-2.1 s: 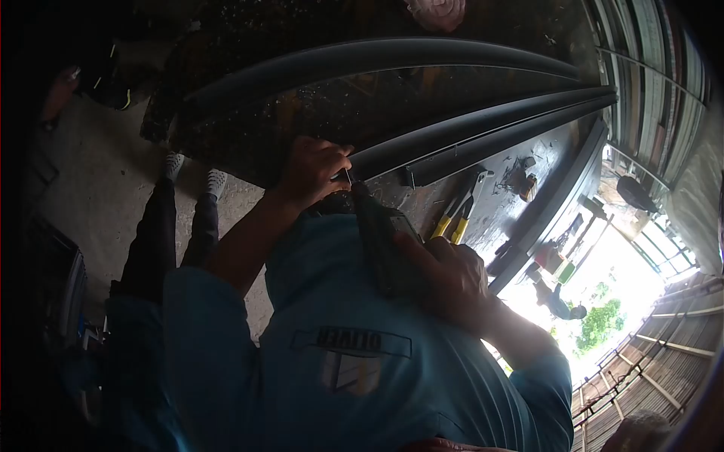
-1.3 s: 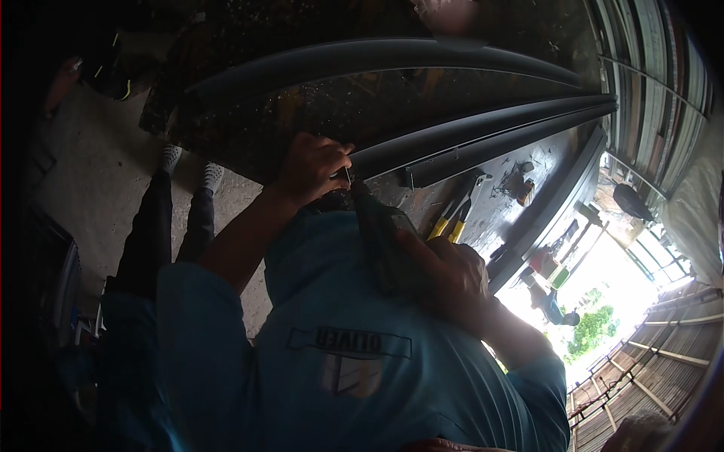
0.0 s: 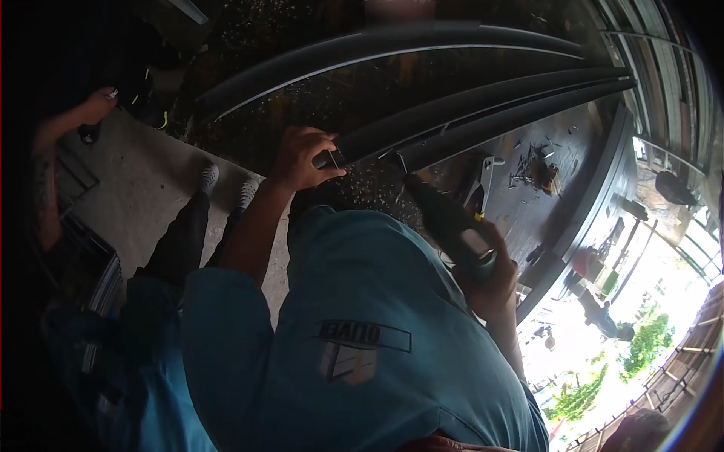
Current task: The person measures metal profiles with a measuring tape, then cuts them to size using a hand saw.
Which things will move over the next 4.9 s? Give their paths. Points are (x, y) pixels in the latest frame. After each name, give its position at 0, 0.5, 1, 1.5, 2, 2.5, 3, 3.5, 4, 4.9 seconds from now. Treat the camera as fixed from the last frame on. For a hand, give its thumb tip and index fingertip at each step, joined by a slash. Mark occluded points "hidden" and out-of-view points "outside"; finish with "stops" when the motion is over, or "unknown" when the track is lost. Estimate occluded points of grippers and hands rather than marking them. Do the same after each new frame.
green electric drill: (452, 226) (521, 242) (514, 231) stops
yellow-handled rivet gun: (480, 192) (480, 192) (479, 199) (479, 202) (467, 182) (481, 206) (486, 224) (496, 224) (511, 225) (412, 204)
dark metal profile with silver end bracket: (481, 113) (491, 94) stops
left hand: (340, 172)/(333, 149) (339, 196)/(312, 176) (474, 227)/(462, 213) (501, 198)/(487, 175) (482, 191)/(500, 167) (513, 212)/(513, 188) (517, 230)/(520, 208) (530, 229)/(529, 207) (554, 236)/(556, 206) (383, 180)/(398, 174)
right hand: (462, 263)/(482, 221) (512, 261)/(510, 247) (509, 251)/(512, 238) (522, 193)/(522, 192) (550, 193)/(545, 192) (543, 212)/(550, 201) (548, 225)/(554, 219) (529, 230)/(546, 216) (481, 271)/(482, 246) (428, 266)/(419, 221)

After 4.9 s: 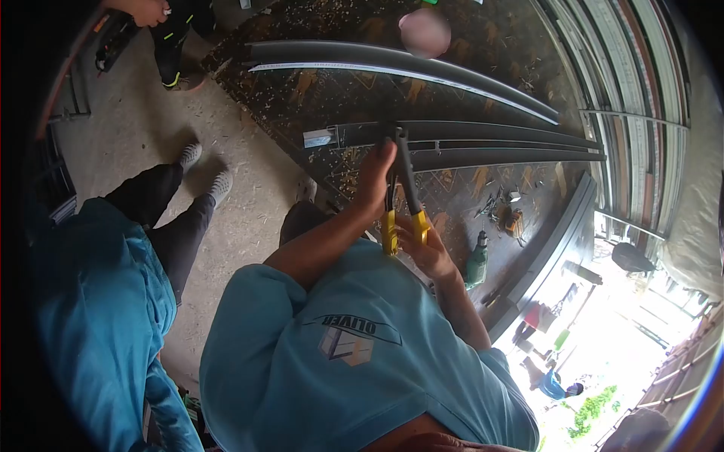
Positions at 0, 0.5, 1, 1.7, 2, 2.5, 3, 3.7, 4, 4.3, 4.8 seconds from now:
yellow-handled rivet gun: (402, 190) (391, 186) (392, 184) (377, 186) (378, 188) (376, 188) (373, 201) (368, 193) (369, 193) (380, 204) (367, 191)
left hand: (391, 147)/(401, 152) (370, 145)/(388, 152) (372, 138)/(391, 147) (354, 149)/(368, 150) (361, 145)/(369, 151) (357, 144)/(368, 152) (340, 150)/(365, 157) (362, 159)/(368, 164) (362, 158)/(367, 161) (362, 156)/(366, 158) (361, 153)/(365, 154)
right hand: (409, 246)/(405, 205) (391, 238)/(403, 198) (389, 235)/(401, 197) (384, 238)/(395, 196) (384, 240)/(395, 198) (380, 241)/(392, 198) (371, 238)/(384, 207) (363, 223)/(371, 226) (364, 227)/(372, 227) (371, 239)/(383, 225) (358, 222)/(364, 218)

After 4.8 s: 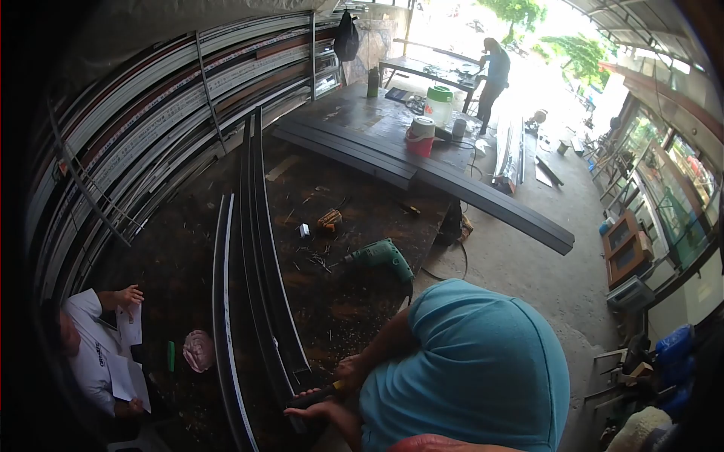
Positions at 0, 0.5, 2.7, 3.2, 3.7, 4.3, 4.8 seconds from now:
yellow-handled rivet gun: (319, 394) (318, 396) hidden hidden (319, 396) (306, 380) (292, 398)

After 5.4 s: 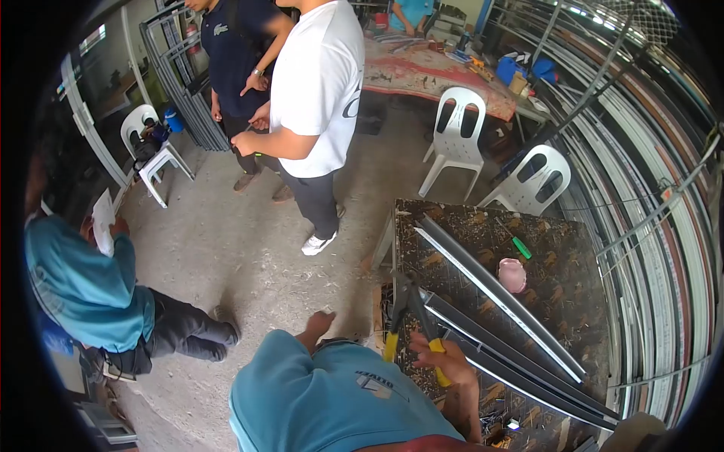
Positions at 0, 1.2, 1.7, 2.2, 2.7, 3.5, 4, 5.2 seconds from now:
yellow-handled rivet gun: (409, 320) (494, 435) (486, 448) (487, 445) (480, 450) stops
dark metal profile with silver end bracket: (515, 364) (515, 364) (515, 364) (515, 364) (530, 377) (518, 374) (525, 384) (524, 379)
dark metal channel with white edge strip: (498, 296) (498, 296) (498, 296) (498, 296) (498, 296) (498, 296) (502, 313) (494, 340)
left hand: (336, 314)/(328, 319) (346, 351)/(343, 350) (356, 348)/(348, 343) (366, 344)/(356, 337) (411, 287)/(414, 283) (417, 294)/(423, 292) (440, 256)/(454, 241) (428, 296)/(436, 289)
right hand: (422, 354)/(417, 338) (478, 431)/(480, 429) outside outside (457, 387)/(466, 381) (438, 319)/(445, 319) (445, 325)/(450, 326) (468, 298)/(467, 319)

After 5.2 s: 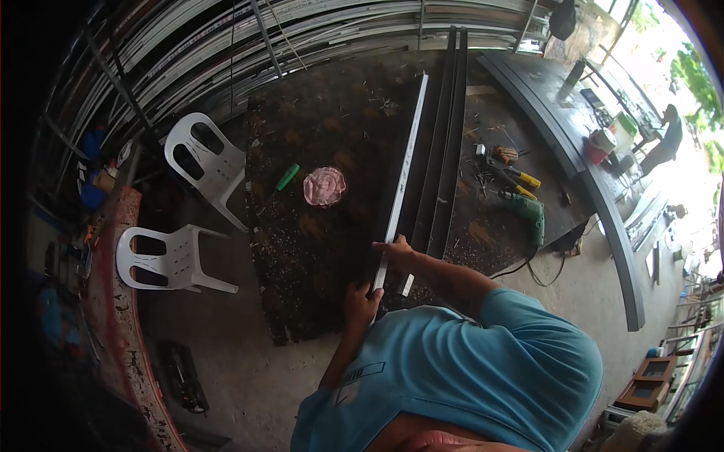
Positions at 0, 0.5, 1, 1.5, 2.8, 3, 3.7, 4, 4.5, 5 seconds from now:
dark metal channel with white edge strip: (396, 192) (392, 170) (360, 176) (355, 185) (377, 201) (381, 216) (383, 224) (380, 222) (389, 259) (382, 289)
metal file with black and yellow handle: (565, 194) (565, 194) (565, 194) (565, 194) (564, 195) (561, 197) (441, 366) (412, 388) (418, 429) (398, 448)
left hand: (382, 291)/(369, 283) (384, 291)/(369, 277) (368, 282)/(356, 274) (360, 279)/(351, 270) (390, 298)/(379, 294) (395, 295)/(384, 292) (409, 265)/(396, 238) (401, 282)/(390, 254) (407, 270)/(399, 252) (413, 304)/(406, 287)
right hand: (373, 246)/(392, 237) (376, 253)/(382, 241) (357, 246)/(364, 233) (361, 237)/(365, 225) (561, 200)/(567, 197) (558, 203)/(561, 204) (449, 358)/(444, 352) (420, 379)/(413, 374) (430, 425)/(422, 423) (410, 446)/(406, 445)

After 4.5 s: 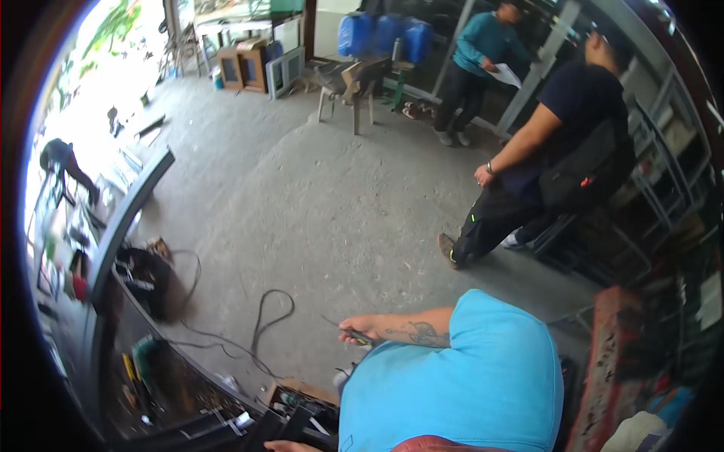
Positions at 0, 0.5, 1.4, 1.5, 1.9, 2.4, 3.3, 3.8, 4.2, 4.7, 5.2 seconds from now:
dark metal channel with white edge strip: (277, 432) (308, 420) (268, 431) outside outside outside outside outside outside stops
metal file with black and yellow handle: (350, 332) (392, 311) (386, 311) (369, 324) (317, 381) (297, 413) (299, 409) (299, 407) (297, 414) (303, 428) (304, 433)
left hand: (257, 440)/outside (268, 429)/(262, 445) (267, 435)/outside (265, 446)/outside (266, 449)/outside (266, 451)/outside (271, 449)/outside stops
right hand: (338, 325)/(341, 335) (378, 304)/(379, 312) (372, 307)/(374, 313) (359, 321)/(360, 328) (314, 374)/(320, 380) (296, 400)/(299, 406) (312, 399)/(315, 406) (317, 397)/(319, 404) (315, 407)/(317, 411) (314, 416)/(316, 417) (313, 421)/(314, 419)

